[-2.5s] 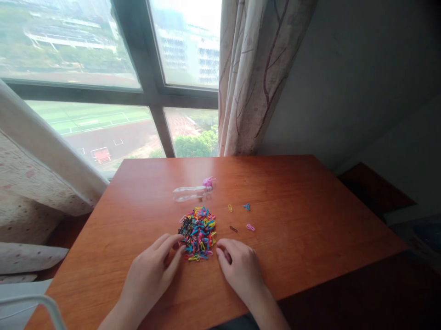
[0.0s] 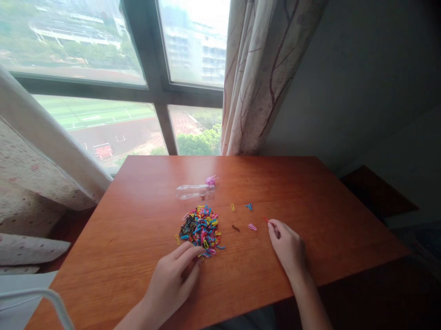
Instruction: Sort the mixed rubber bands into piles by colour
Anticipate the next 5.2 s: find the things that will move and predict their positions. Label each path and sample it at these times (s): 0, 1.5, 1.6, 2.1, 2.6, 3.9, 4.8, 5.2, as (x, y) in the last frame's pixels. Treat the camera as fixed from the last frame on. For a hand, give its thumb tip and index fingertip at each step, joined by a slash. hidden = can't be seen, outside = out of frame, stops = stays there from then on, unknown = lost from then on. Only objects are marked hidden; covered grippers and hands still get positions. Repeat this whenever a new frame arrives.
blue rubber band: hidden hidden hidden (206, 254) (211, 251) (250, 208) stops
yellow rubber band: (196, 257) (196, 257) (196, 257) (196, 257) (195, 258) (196, 259) (229, 217) (233, 208)
left hand: (196, 259)/(206, 255) (192, 261)/(198, 258) (192, 261)/(198, 258) (192, 260)/(199, 256) (192, 261)/(198, 256) (189, 264)/(193, 264) (221, 219)/(222, 222) (232, 208)/(231, 203)
right hand: (272, 224)/(268, 224) (212, 255)/(208, 258) (212, 254)/(208, 259) (213, 255)/(209, 261) (220, 250)/(216, 255) (232, 242)/(227, 243) (218, 262)/(211, 268) (219, 264)/(212, 269)

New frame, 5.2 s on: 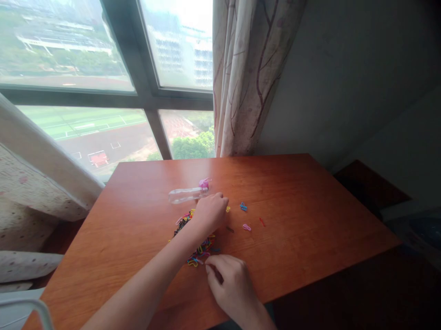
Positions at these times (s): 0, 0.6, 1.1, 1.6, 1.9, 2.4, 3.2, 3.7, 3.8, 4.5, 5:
yellow rubber band: (193, 263) (193, 263) (192, 264) (212, 239) (226, 211) (226, 213) (226, 213) hidden hidden hidden hidden
blue rubber band: (216, 250) (216, 250) (216, 250) (216, 250) (216, 250) (216, 250) (215, 251) (228, 231) (238, 217) (242, 210) hidden
left hand: (226, 209)/(225, 204) (204, 222)/(206, 221) (181, 263)/(186, 259) (180, 263)/(185, 260) (180, 263)/(185, 261) (180, 264)/(186, 261) stops
right hand: (213, 267)/(206, 273) (211, 268)/(206, 275) (201, 267)/(198, 276) (218, 243)/(215, 249) (231, 216)/(228, 219) (230, 222)/(227, 225) (222, 253)/(217, 256) (235, 233)/(232, 238) (243, 221)/(241, 224) (242, 219)/(240, 222) (213, 262)/(208, 266)

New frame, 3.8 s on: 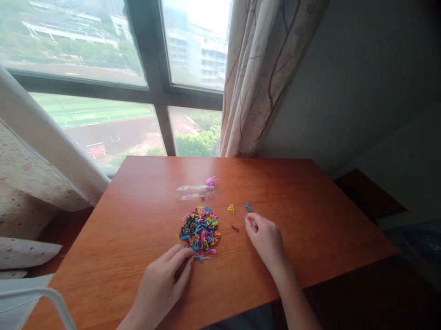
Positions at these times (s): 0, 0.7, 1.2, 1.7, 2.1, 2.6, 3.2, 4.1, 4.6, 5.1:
red rubber band: hidden hidden hidden hidden (207, 257) (213, 252) (238, 239) (265, 223) stops
blue rubber band: hidden hidden hidden hidden hidden hidden hidden (199, 259) (197, 255) (203, 244)
left hand: (190, 260)/(196, 256) (188, 259)/(194, 256) (189, 261)/(193, 258) (190, 260)/(195, 257) (190, 259)/(194, 257) (200, 253)/(204, 254) (195, 262)/(201, 260) (197, 268)/(196, 270) (194, 261)/(193, 265) (199, 248)/(201, 249)
right hand: (248, 220)/(246, 223) (247, 219)/(245, 221) (219, 259)/(214, 262) (208, 262)/(203, 265) (215, 260)/(209, 264) (219, 254)/(214, 254) (244, 241)/(240, 242) (266, 228)/(262, 226) (241, 242)/(235, 240) (233, 249)/(227, 249)

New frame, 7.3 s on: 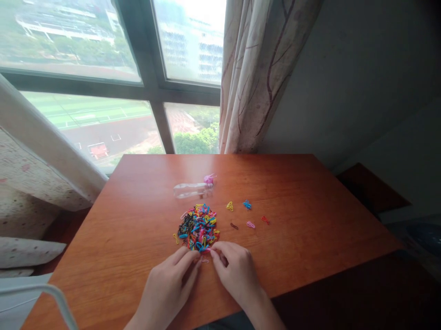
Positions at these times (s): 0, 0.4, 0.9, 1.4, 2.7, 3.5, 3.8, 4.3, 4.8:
pink rubber band: (209, 249) (206, 250) (206, 247) (208, 247) (253, 226) (254, 225) (254, 225) hidden hidden
red rubber band: hidden hidden hidden (192, 268) (192, 268) (200, 263) (206, 262) (265, 221) (265, 221)
left hand: (196, 262)/(202, 260) (200, 260)/(201, 255) (199, 253)/(201, 254) (187, 248)/(190, 244) (187, 267)/(189, 269) (196, 266)/(199, 270) (200, 266)/(203, 270) (198, 266)/(202, 266) (193, 266)/(198, 263)
right hand: (215, 251)/(211, 256) (213, 252)/(210, 257) (212, 250)/(211, 256) (214, 250)/(211, 255) (257, 229)/(255, 233) (218, 262)/(213, 257) (212, 266)/(206, 266) (268, 226)/(265, 224) (268, 227)/(267, 224)

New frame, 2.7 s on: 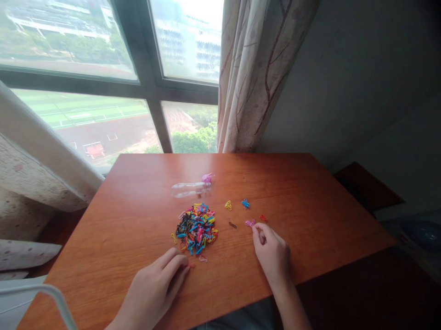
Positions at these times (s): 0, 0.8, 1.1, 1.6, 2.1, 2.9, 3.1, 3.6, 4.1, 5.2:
red rubber band: (192, 266) (199, 262) (204, 261) (263, 219) (263, 220) (263, 220) hidden hidden hidden hidden
light pink rubber band: (203, 259) (203, 259) (203, 259) (203, 259) (203, 259) (203, 260) (203, 259) (238, 230) (252, 222) (250, 223)
left hand: (185, 266)/(187, 269) (194, 265)/(197, 269) (198, 265)/(201, 269) (196, 266)/(201, 265) (191, 265)/(196, 263) (198, 260)/(203, 260) (198, 260)/(201, 264) (233, 231)/(233, 235) (250, 222)/(247, 224) (190, 260)/(195, 260)
right hand: (255, 228)/(254, 231) (217, 261)/(211, 257) (211, 265)/(204, 265) (266, 224)/(264, 223) (266, 225)/(265, 222) (220, 255)/(215, 258) (220, 254)/(216, 259) (234, 253)/(229, 258) (235, 253)/(230, 260) (208, 258)/(205, 265)

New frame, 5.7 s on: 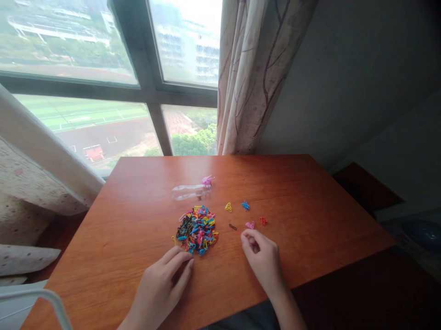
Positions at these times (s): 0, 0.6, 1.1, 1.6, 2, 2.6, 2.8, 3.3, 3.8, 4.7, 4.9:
red rubber band: (242, 234) (263, 222) (263, 223) hidden hidden hidden hidden hidden hidden hidden hidden
blue rubber band: hidden hidden hidden (201, 251) (200, 252) (210, 233) (234, 216) (244, 204) (245, 205) hidden hidden
blue rubber band: hidden hidden (202, 252) (203, 252) (203, 253) (204, 255) (202, 256) (204, 255) (225, 235) (243, 207) (244, 207)
left hand: (190, 263)/(194, 263) (190, 264)/(194, 263) (190, 263)/(195, 263) (192, 260)/(199, 254) (195, 257)/(200, 259) (208, 236)/(209, 239) (230, 213)/(232, 216) (245, 204)/(243, 196) (209, 234)/(213, 236) (194, 262)/(202, 262) (193, 257)/(200, 254)
right hand: (245, 238)/(242, 241) (267, 225)/(265, 227) (227, 246)/(223, 249) (212, 254)/(207, 252) (211, 253)/(209, 260) (213, 256)/(210, 261) (214, 255)/(209, 261) (213, 256)/(209, 260) (233, 235)/(230, 239) (247, 213)/(244, 215) (234, 231)/(230, 234)

